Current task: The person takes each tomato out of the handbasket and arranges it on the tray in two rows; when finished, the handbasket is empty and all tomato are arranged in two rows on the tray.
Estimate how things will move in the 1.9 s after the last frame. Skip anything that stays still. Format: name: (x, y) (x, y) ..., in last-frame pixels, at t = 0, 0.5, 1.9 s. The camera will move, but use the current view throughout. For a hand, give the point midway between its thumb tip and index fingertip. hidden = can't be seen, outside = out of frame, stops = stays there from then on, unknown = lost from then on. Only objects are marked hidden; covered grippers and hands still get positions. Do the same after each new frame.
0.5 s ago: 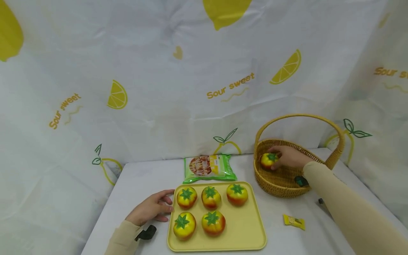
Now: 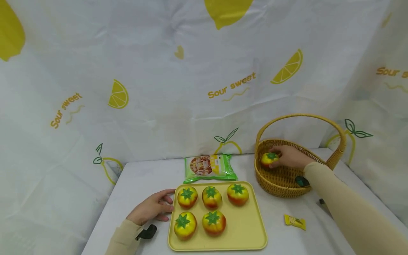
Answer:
yellow-red tomato with green top: (270, 159) (274, 160) (243, 215)
right hand: (274, 159) (277, 161) (245, 218)

